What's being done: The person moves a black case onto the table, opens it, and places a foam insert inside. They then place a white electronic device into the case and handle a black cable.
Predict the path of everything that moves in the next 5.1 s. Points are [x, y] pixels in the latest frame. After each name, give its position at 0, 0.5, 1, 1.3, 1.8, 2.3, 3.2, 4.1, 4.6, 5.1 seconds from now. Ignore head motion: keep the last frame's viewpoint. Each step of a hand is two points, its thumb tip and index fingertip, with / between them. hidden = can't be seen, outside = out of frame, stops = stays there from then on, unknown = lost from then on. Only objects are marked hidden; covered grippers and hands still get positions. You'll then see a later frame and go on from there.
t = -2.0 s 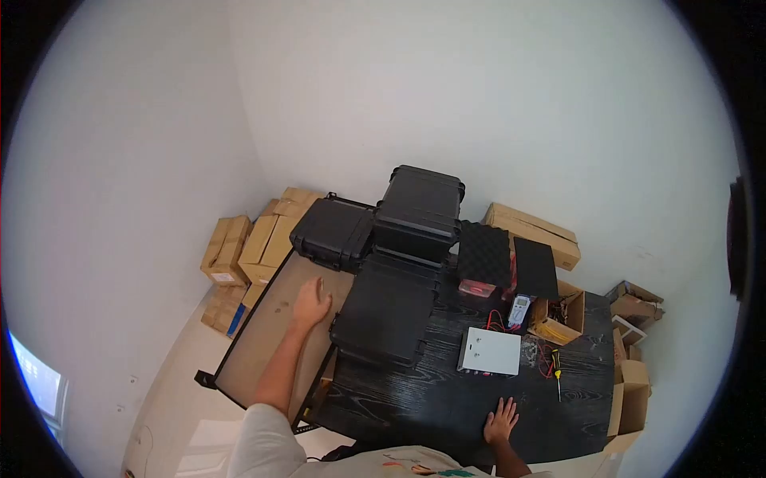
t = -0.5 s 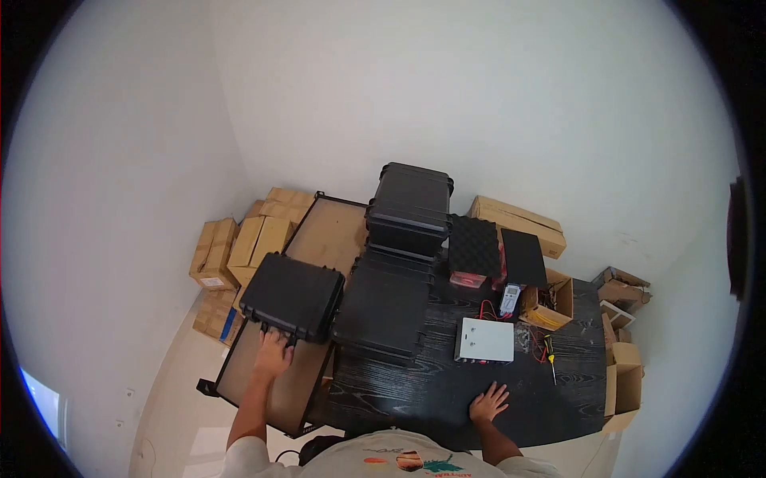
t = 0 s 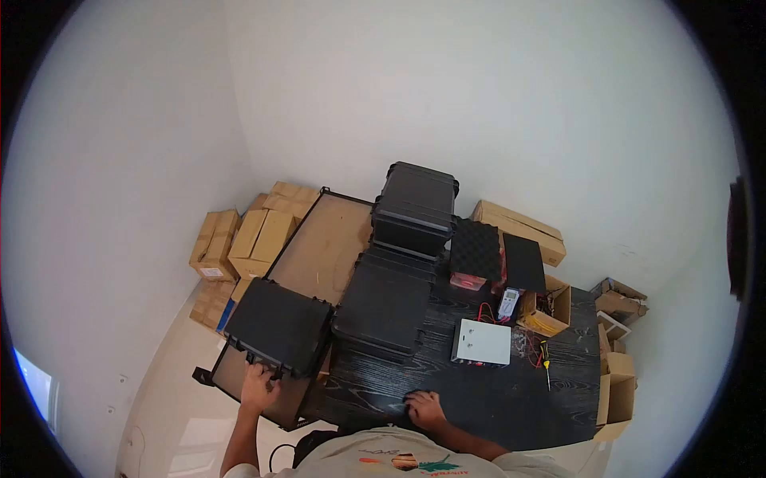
black hard case: [278, 326] [276, 332] [277, 331] [266, 335] [287, 332] [395, 353] [471, 395] stops
white electronic device: [482, 343] [482, 343] [482, 343] [482, 343] [482, 343] [482, 343] [482, 343] [482, 343] [485, 342] [499, 336]
left hand: [278, 385]/[274, 375] [279, 384]/[272, 376] [239, 327]/[225, 319] [227, 331]/[215, 321] [195, 319]/[216, 311] [300, 340]/[311, 323] [447, 393]/[430, 377] [452, 381]/[434, 364] [453, 348]/[446, 344] [464, 351]/[454, 341]
right hand: [411, 410]/[407, 403] [342, 385]/[336, 368] [309, 365]/[322, 342] [303, 379]/[314, 354] [344, 394]/[359, 348] [445, 401]/[464, 355] [501, 416]/[508, 391] [514, 396]/[514, 384] [508, 361]/[501, 357] [507, 372]/[508, 360]

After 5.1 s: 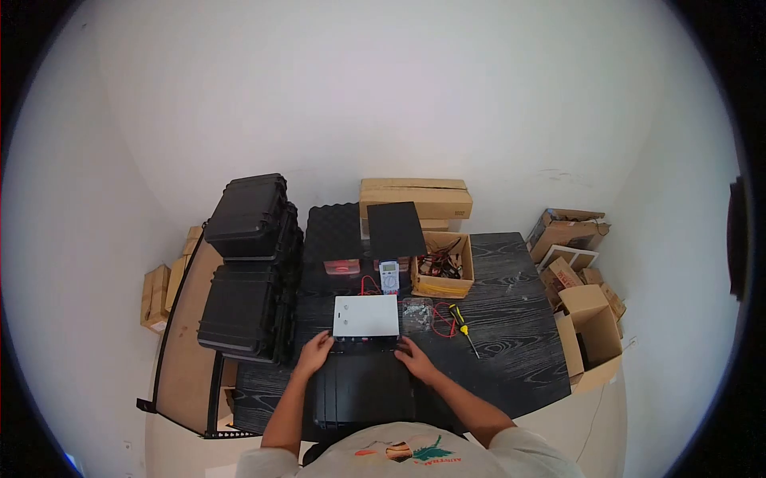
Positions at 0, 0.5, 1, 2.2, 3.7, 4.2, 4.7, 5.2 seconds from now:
black hard case: [365, 385] [380, 379] [394, 373] [396, 372] [393, 332] stops
flat black foam sheet: [396, 229] [396, 229] [396, 229] [396, 229] [395, 229] [434, 210] [402, 358] [394, 367]
left hand: [333, 340]/[326, 332] [346, 379]/[328, 357] [372, 410]/[372, 383] [370, 409]/[367, 392] [363, 331]/[342, 313] [362, 331]/[346, 314] [343, 351]/[350, 341] [367, 378]/[359, 356]
right hand: [395, 352]/[401, 338] [425, 400]/[429, 392] [439, 388]/[435, 384] [452, 388]/[451, 381] [430, 237]/[417, 247] [467, 217]/[473, 212] [447, 333]/[449, 327] [427, 362]/[427, 350]

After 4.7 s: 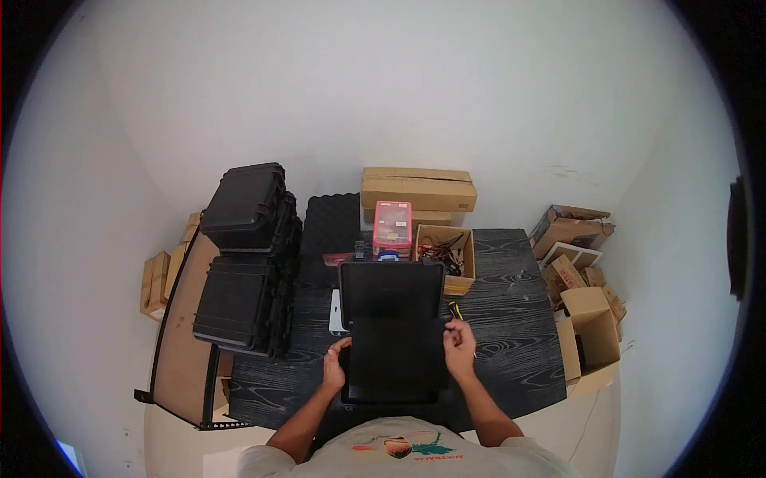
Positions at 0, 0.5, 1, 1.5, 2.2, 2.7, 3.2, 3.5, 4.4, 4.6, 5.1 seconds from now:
flat black foam sheet: [397, 357] [390, 366] stops
black egg-crate foam sheet: [332, 223] [332, 223] [332, 223] [333, 221] [374, 247] [392, 298] stops
left hand: [338, 347]/[345, 337] [362, 376]/[354, 353] [328, 315]/[325, 312] [311, 243]/[314, 241] [323, 277]/[308, 264] [354, 308]/[346, 287] [364, 331]/[348, 303] [363, 331]/[348, 303] [355, 330]/[354, 323] [353, 310]/[347, 295] [355, 337]/[349, 321]
right hand: [444, 334]/[447, 328] [423, 361]/[423, 349] [407, 390]/[402, 379] [405, 390]/[398, 373] [441, 316]/[463, 288] [426, 321]/[441, 305] [425, 328]/[437, 306] [425, 316]/[441, 290] [426, 334]/[431, 319] stops

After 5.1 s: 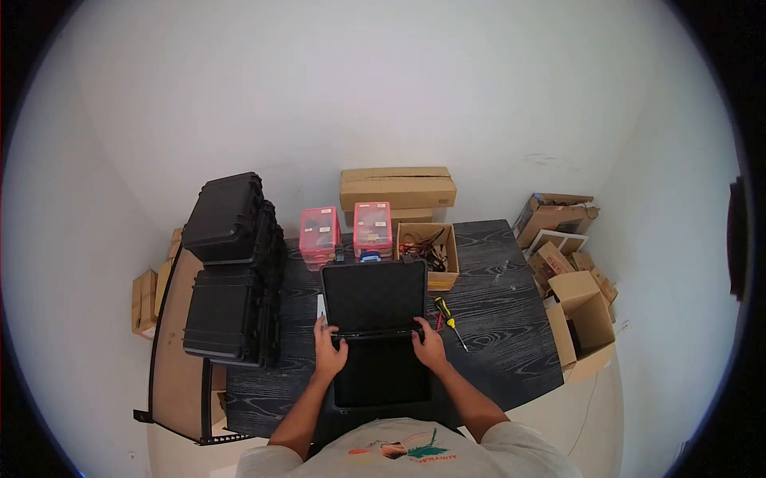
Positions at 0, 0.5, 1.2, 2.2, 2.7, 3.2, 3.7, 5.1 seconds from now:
black foam frame insert: hidden hidden hidden [576, 329] [574, 332] [606, 304] [531, 317] [388, 366]
left hand: [343, 340]/[335, 325] [351, 347]/[338, 327] [355, 351]/[341, 327] [457, 376]/[452, 358] [456, 378]/[453, 360] [458, 378]/[456, 360] [428, 372]/[424, 352] [353, 385]/[342, 356]
right hand: [415, 335]/[417, 319] [418, 341]/[416, 323] [431, 347]/[434, 326] [553, 334]/[554, 327] [554, 332]/[554, 332] [606, 301]/[607, 301] [536, 295]/[542, 294] [419, 347]/[416, 326]

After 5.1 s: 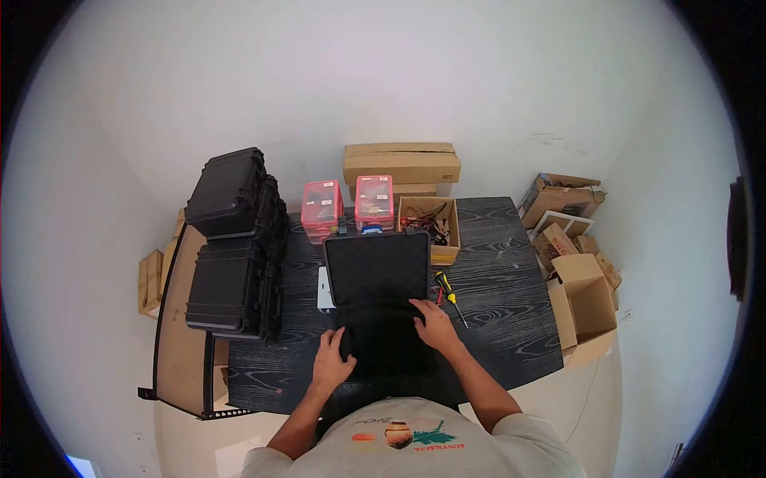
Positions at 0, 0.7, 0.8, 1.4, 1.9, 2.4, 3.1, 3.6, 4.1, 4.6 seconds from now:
black foam frame insert: [384, 338] [384, 345] [383, 344] [386, 314] stops
white electronic device: [324, 289] [324, 289] [324, 289] [324, 289] [329, 287] [323, 274] [286, 247] [397, 336] [415, 332] [402, 347]
left hand: [350, 358]/[340, 328] [365, 367]/[355, 339] [365, 366]/[355, 338] [329, 314]/[317, 293] [335, 312]/[331, 289] [318, 300]/[320, 277] [273, 292]/[262, 265] [375, 373]/[374, 344] [360, 346]/[344, 323] [358, 351]/[351, 326]
right hand: [418, 320]/[415, 299] [414, 354]/[409, 330] [411, 352]/[408, 327] [411, 357]/[411, 342] [421, 356]/[424, 345] [420, 357]/[422, 348] [417, 344]/[420, 325] [405, 372]/[386, 317] [427, 365]/[411, 314] [410, 366]/[386, 331]

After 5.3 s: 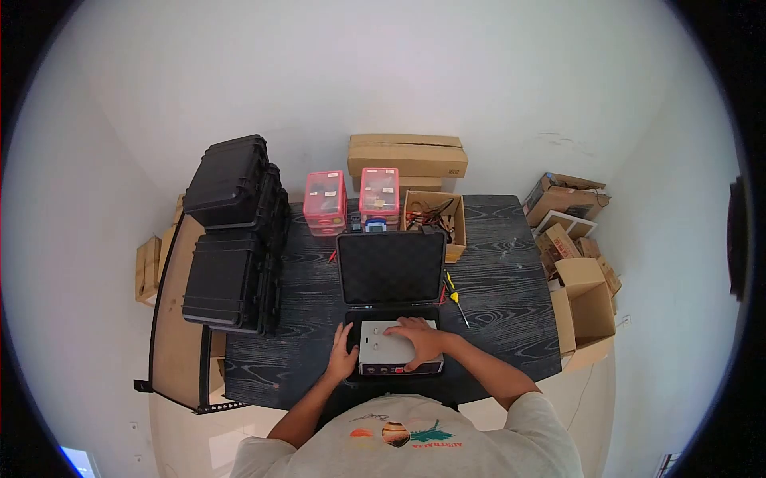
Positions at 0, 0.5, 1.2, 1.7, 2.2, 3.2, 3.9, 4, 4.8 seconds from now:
black cable with red clip leads: hidden hidden hidden hidden hidden [431, 217] [453, 228] [455, 240] [449, 358]
left hand: [356, 348]/[349, 323] [357, 348]/[351, 324] [383, 390]/[375, 341] [385, 387]/[382, 339] [377, 376]/[373, 328] [379, 374]/[372, 330] [380, 375]/[372, 333] [380, 375]/[372, 334] [385, 371]/[374, 333]
right hand: [408, 370]/[385, 334] [407, 374]/[384, 341] [412, 362]/[405, 334] [423, 347]/[441, 317] [414, 337]/[428, 307] [430, 231]/[430, 228] [469, 232]/[465, 214] [475, 247]/[472, 228] [462, 329]/[455, 330]

